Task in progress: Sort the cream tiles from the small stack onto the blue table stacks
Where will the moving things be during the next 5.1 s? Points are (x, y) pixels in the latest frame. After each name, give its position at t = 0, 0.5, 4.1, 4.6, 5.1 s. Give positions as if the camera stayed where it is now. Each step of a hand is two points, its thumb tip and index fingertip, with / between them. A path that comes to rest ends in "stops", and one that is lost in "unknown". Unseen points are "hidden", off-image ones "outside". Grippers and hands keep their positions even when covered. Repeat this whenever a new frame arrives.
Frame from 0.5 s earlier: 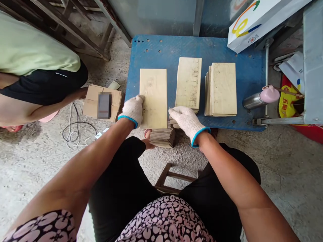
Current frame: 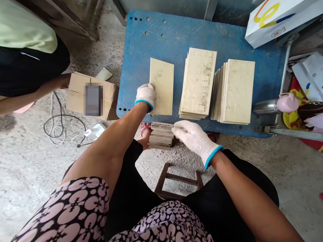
cream rectangular tile: (161, 87) hidden (169, 97) (169, 97) hidden
cream rectangular tile: hidden hidden (148, 155) (138, 129) (158, 109)
right hand: (172, 129)/(172, 130) (170, 136)/(170, 134) (168, 158)/(170, 147) (157, 148)/(154, 148) (168, 118)/(167, 124)

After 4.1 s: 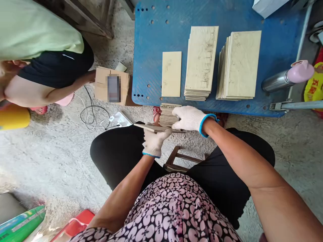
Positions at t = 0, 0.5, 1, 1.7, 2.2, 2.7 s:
cream rectangular tile: (157, 129) (146, 99) (163, 86) (167, 74) (169, 73) (170, 73)
left hand: (170, 131)/(158, 126) (151, 103)/(148, 100) (150, 76)/(153, 81) (160, 65)/(159, 71) unknown
right hand: (173, 127)/(174, 120) (162, 116)/(161, 118) (171, 91)/(170, 98) (170, 103)/(171, 105) (169, 106)/(170, 107) (172, 104)/(173, 105)

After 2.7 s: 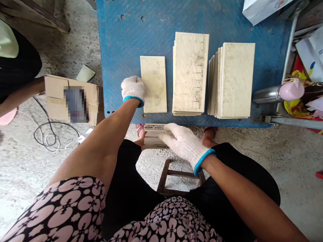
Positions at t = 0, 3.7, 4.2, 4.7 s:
cream rectangular tile: (154, 84) (163, 84) hidden hidden
cream rectangular tile: hidden (164, 91) (164, 87) (163, 84)
left hand: (140, 80)/(142, 82) (162, 83)/(148, 80) unknown
right hand: (160, 135)/(162, 131) (201, 109)/(199, 106) (195, 115)/(195, 110) (191, 117)/(191, 109)

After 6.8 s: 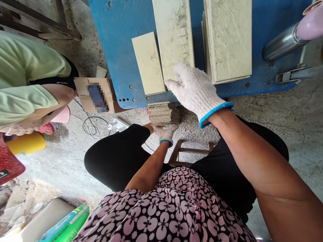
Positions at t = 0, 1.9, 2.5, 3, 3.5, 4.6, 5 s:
cream rectangular tile: hidden hidden (133, 86) (142, 63) (147, 64) stops
right hand: (168, 82)/(172, 81) (142, 114)/(144, 115) (145, 87)/(149, 95) (154, 94)/(157, 94) (155, 97)/(159, 96) stops

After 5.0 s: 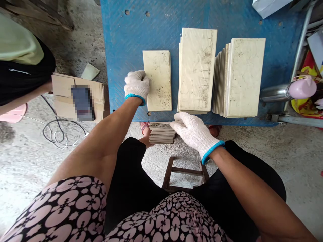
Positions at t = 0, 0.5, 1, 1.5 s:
left hand: (153, 82)/(148, 81) (154, 85)/(145, 80) (171, 85)/(147, 72) (172, 88)/(148, 73)

